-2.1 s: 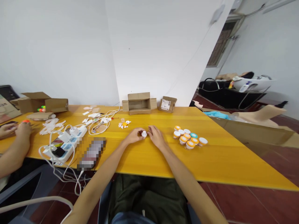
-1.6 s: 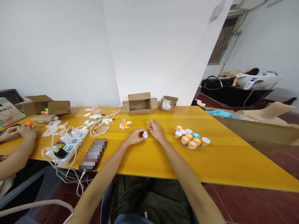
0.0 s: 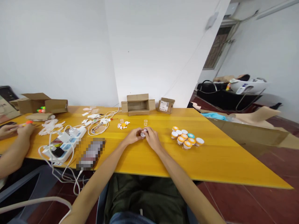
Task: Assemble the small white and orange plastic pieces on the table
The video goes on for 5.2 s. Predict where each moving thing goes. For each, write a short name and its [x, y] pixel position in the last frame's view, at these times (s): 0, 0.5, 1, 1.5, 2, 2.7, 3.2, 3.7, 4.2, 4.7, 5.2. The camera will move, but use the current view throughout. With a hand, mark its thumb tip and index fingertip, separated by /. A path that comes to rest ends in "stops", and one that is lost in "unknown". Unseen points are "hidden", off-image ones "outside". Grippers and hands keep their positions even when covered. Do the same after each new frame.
round white plastic cap: [143, 134] [140, 131] stops
left hand: [145, 138]/[144, 134] [141, 134]/[142, 130] [144, 133]/[144, 133] [144, 130]/[143, 130] [146, 133]/[144, 131] stops
right hand: [142, 132]/[141, 131] [144, 132]/[142, 130] [140, 134]/[141, 130] [142, 131]/[141, 135] [143, 129]/[145, 136] stops

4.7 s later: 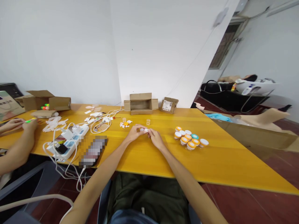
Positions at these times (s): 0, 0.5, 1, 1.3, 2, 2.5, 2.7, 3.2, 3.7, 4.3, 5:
left hand: [148, 132]/[147, 130] [147, 132]/[147, 130] [147, 132]/[148, 130] [147, 132]/[148, 130] [147, 132]/[148, 130] [147, 132]/[147, 130] [147, 132]/[148, 130] [148, 132]/[148, 130] [148, 132]/[147, 130] [147, 133]/[148, 131] [146, 138]/[148, 136]

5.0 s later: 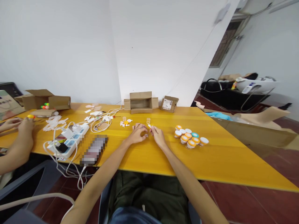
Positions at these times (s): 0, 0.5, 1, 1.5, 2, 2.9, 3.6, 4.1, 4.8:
left hand: [146, 137]/[149, 135] [147, 131]/[147, 131] [147, 129]/[146, 131] [148, 132]/[149, 131] [148, 132]/[149, 131] [148, 132]/[150, 130] [147, 131]/[149, 130] [146, 131]/[149, 131] [146, 134]/[149, 134]

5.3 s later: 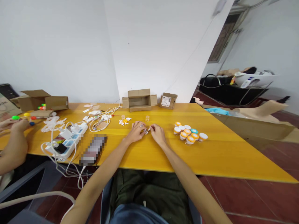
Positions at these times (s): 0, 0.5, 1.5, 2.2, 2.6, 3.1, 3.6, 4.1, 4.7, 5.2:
round white plastic cap: hidden hidden [141, 126] [140, 127] hidden hidden hidden hidden [138, 134] [138, 134]
left hand: [145, 132]/[149, 131] [145, 132]/[149, 130] [141, 126]/[143, 125] [142, 128]/[144, 128] [142, 128]/[141, 129] [143, 126]/[139, 132] [142, 129]/[142, 129] [137, 129]/[140, 125] [136, 127]/[137, 122] [136, 126]/[137, 122]
right hand: [150, 128]/[147, 129] [150, 129]/[147, 129] [144, 133]/[143, 131] [143, 133]/[142, 129] [142, 133]/[141, 128] [142, 132]/[142, 129] [141, 132]/[142, 126] [139, 130]/[147, 120] [139, 125]/[146, 117] [137, 124]/[146, 115]

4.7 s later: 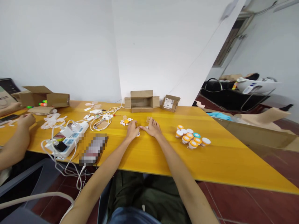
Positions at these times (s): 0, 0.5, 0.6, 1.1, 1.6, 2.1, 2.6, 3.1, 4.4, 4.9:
small white and orange plastic pieces: [148, 129] [148, 126] [148, 126] [146, 126] [146, 126] [146, 126] [146, 126] [143, 125] stops
left hand: [137, 127]/[138, 123] [137, 127]/[138, 122] [137, 127]/[138, 123] [135, 126]/[136, 122] [136, 127]/[137, 123] [136, 127]/[137, 123] [139, 128]/[140, 123] [140, 129]/[143, 123] [141, 129]/[143, 125] [141, 128]/[144, 127]
right hand: [139, 126]/[148, 118] [138, 125]/[148, 116] [139, 125]/[149, 116] [138, 125]/[146, 116] [137, 124]/[144, 114] [136, 123]/[143, 114] [141, 126]/[144, 120] [143, 128]/[141, 127] [147, 129]/[141, 127] [147, 129]/[141, 126]

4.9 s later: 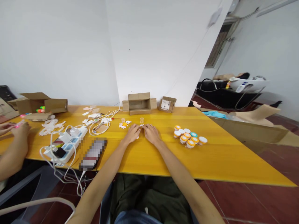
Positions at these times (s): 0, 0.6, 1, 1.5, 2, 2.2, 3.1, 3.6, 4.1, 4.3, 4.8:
left hand: [140, 130]/[142, 129] [140, 129]/[143, 129] [137, 127]/[140, 127] [135, 124]/[137, 125] [137, 126]/[140, 126] [138, 128]/[141, 129] [140, 137]/[142, 134] [141, 136]/[142, 136] [142, 135]/[141, 136] stops
right hand: [145, 131]/[140, 128] [146, 131]/[140, 129] [144, 131]/[139, 129] [134, 139]/[136, 138] [140, 137]/[139, 136] [140, 137]/[138, 133] [141, 139]/[140, 129] stops

